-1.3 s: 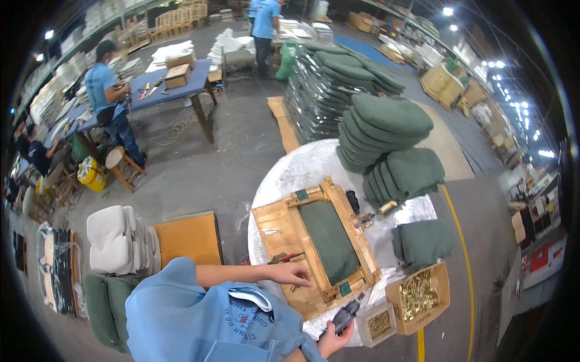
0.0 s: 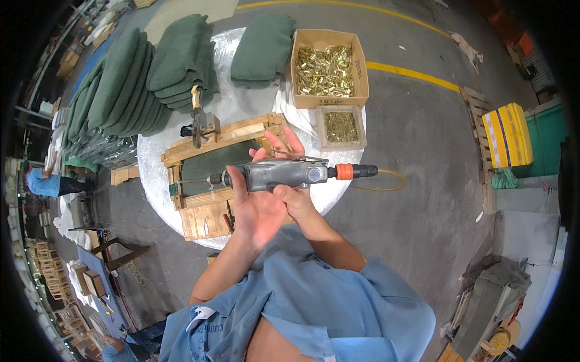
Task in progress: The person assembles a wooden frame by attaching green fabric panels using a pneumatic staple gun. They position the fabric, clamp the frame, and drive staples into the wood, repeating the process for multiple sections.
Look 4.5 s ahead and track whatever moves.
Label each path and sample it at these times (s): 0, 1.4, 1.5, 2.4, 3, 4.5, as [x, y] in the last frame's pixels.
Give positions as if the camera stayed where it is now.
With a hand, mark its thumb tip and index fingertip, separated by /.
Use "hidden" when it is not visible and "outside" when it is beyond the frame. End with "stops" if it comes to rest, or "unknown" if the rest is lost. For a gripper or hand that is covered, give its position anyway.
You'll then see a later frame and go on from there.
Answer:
gray pneumatic screwdriver with orange collar: [285, 174] [386, 143] [378, 144] [356, 158] [335, 149] [342, 187]
left hand: [226, 168]/[264, 149] [230, 180]/[243, 180] [230, 163]/[248, 163] [220, 189]/[233, 184] [232, 185]/[245, 180] [274, 171]/[278, 180]
right hand: [278, 185]/[287, 127] [372, 132]/[388, 122] [375, 138]/[388, 125] [337, 151]/[351, 140] [315, 143]/[327, 132] [329, 188]/[338, 169]

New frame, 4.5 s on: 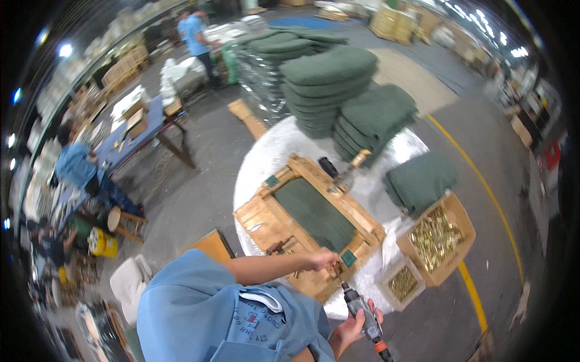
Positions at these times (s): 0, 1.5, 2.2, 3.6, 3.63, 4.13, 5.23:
gray pneumatic screwdriver with orange collar: [365, 319] [352, 320] [367, 320] [370, 322] [370, 321] [369, 318] [380, 308]
small bunch of brass screws: hidden hidden [318, 260] [310, 271] [311, 268] hidden hidden
left hand: [339, 259]/[334, 266] [322, 217]/[347, 235] [330, 253]/[333, 256] [324, 263]/[329, 266] [323, 263]/[328, 266] [319, 268]/[322, 268] [314, 275]/[320, 261]
right hand: [360, 311]/[377, 308] [340, 315]/[367, 312] [364, 317]/[387, 310] [367, 317]/[388, 309] [367, 317]/[388, 309] [366, 314]/[386, 306] [377, 299]/[393, 292]

